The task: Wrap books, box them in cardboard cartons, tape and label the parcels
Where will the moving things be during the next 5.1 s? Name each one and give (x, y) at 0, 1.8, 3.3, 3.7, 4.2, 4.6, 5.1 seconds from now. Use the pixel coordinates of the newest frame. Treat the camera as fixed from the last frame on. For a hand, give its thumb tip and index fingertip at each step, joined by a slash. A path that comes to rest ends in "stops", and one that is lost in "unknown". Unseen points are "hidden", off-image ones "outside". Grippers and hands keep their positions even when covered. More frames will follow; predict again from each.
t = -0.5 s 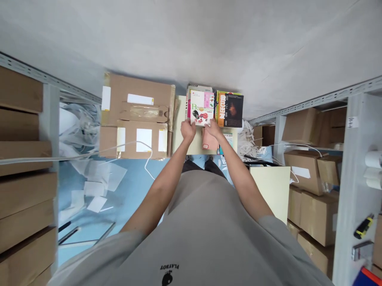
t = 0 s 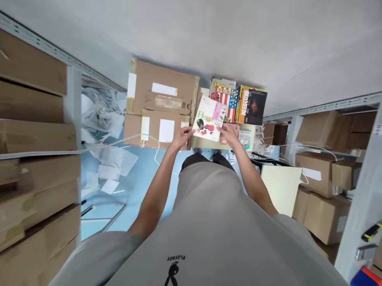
white book with floral cover: (209, 119) (234, 102) stops
American flag cover book: (226, 99) (217, 98) (194, 134) (204, 129) (215, 127) (230, 95) (194, 97)
flat cardboard carton with white label: (164, 130) (164, 130) (164, 130) (165, 130) (156, 123) (164, 89) (180, 108)
left hand: (197, 130)/(196, 131) (210, 110)/(208, 110) (179, 150)/(177, 134) (188, 141)/(175, 127) (171, 137)/(172, 130) (151, 120)/(151, 114) (175, 128)/(175, 124)
right hand: (215, 127)/(214, 125) (235, 115)/(236, 108) (195, 137)/(198, 138) (207, 133)/(208, 133) (218, 132)/(218, 130) (236, 115)/(232, 109) (204, 109)/(203, 110)

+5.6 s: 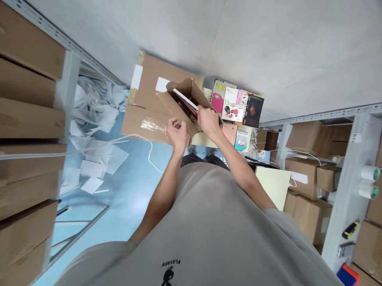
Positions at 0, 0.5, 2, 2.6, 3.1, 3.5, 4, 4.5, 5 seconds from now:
American flag cover book: (186, 101) (209, 81) (316, 236) (324, 241) (325, 236) (331, 246) (332, 248) (330, 237) (331, 244)
left hand: (182, 124)/(179, 120) (183, 117)/(174, 112) (313, 233)/(300, 221) (321, 238)/(315, 223) (326, 238)/(316, 227) (322, 241)/(319, 234) (326, 231)/(322, 218) (329, 241)/(318, 229) (333, 236)/(325, 222)
right hand: (197, 111)/(196, 111) (227, 101)/(221, 97) (323, 252)/(309, 237) (332, 255)/(316, 242) (328, 250)/(321, 240) (337, 259)/(326, 245) (342, 267)/(328, 247) (337, 252)/(328, 240) (342, 256)/(325, 243)

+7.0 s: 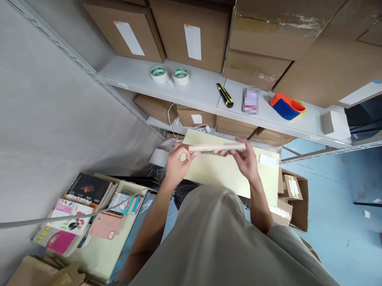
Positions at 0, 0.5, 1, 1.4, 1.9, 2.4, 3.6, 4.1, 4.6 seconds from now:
American flag cover book: (217, 148) (214, 156) (213, 153) (207, 165) (197, 147) (194, 144) hidden hidden (194, 147)
white foam wrapping sheet: hidden hidden hidden hidden hidden (162, 154) (179, 162) (173, 160) (165, 158)
left hand: (196, 152)/(188, 159) (198, 155)/(200, 154) (191, 148)/(198, 159) (196, 166)/(194, 163) (186, 150)/(188, 147) (169, 170)/(170, 165) unknown
right hand: (231, 152)/(229, 142) (230, 157)/(225, 155) (232, 151)/(225, 159) (215, 167)/(213, 165) (201, 148)/(203, 149) (186, 153)/(188, 153) (189, 158)/(190, 156) unknown

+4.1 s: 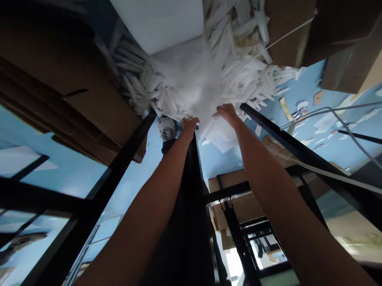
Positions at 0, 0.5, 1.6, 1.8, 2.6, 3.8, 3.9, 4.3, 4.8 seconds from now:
American flag cover book: hidden outside outside outside outside outside outside (332, 268) outside
white foam wrapping sheet: (200, 94) (203, 103) hidden hidden outside outside outside outside outside

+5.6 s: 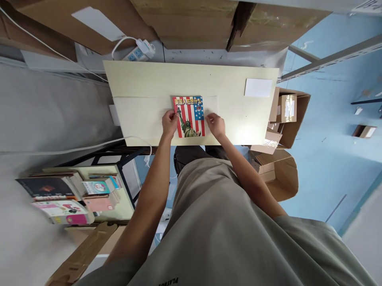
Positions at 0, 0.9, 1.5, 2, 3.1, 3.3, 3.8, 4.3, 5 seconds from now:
American flag cover book: (189, 117) (187, 113) (188, 114) (188, 114) (159, 121) (162, 120) (155, 120) stops
white foam wrapping sheet: (179, 118) (196, 112) (194, 112) (192, 109) (160, 121) (162, 120) (154, 120) stops
black and yellow utility knife: outside outside outside outside outside outside outside hidden (162, 111)
left hand: (179, 111)/(177, 113) (197, 131)/(192, 123) (189, 128)/(188, 124) (203, 126)/(195, 121) (152, 136)/(153, 134) (148, 136)/(153, 133) (142, 122)/(146, 114) outside (141, 126)/(145, 112)
right hand: (208, 116)/(207, 116) (192, 117)/(193, 120) (197, 111)/(201, 114) (195, 110)/(199, 115) (135, 113)/(143, 96) (135, 110)/(143, 97) (142, 110)/(140, 101) outside (157, 119)/(164, 108)

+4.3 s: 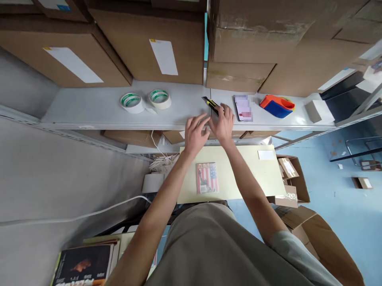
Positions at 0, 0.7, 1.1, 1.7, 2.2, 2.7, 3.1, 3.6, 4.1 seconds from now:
black and yellow utility knife: (213, 105) (220, 171) (207, 179) (202, 171) (201, 169) (200, 174) (200, 184) (202, 194) (214, 188)
left hand: (204, 129)/(211, 117) (195, 183)/(198, 173) (197, 180)/(198, 170) (197, 177)/(198, 166) (199, 178)/(198, 165) (200, 177)/(199, 166) (200, 178)/(198, 166) (202, 177)/(199, 167) (199, 181)/(196, 168)
right hand: (210, 117)/(213, 109) (217, 174)/(219, 167) (203, 180)/(206, 172) (199, 173)/(201, 165) (196, 171)/(201, 163) (197, 179)/(200, 170) (198, 190)/(201, 180) (203, 204)/(203, 193) (211, 196)/(212, 185)

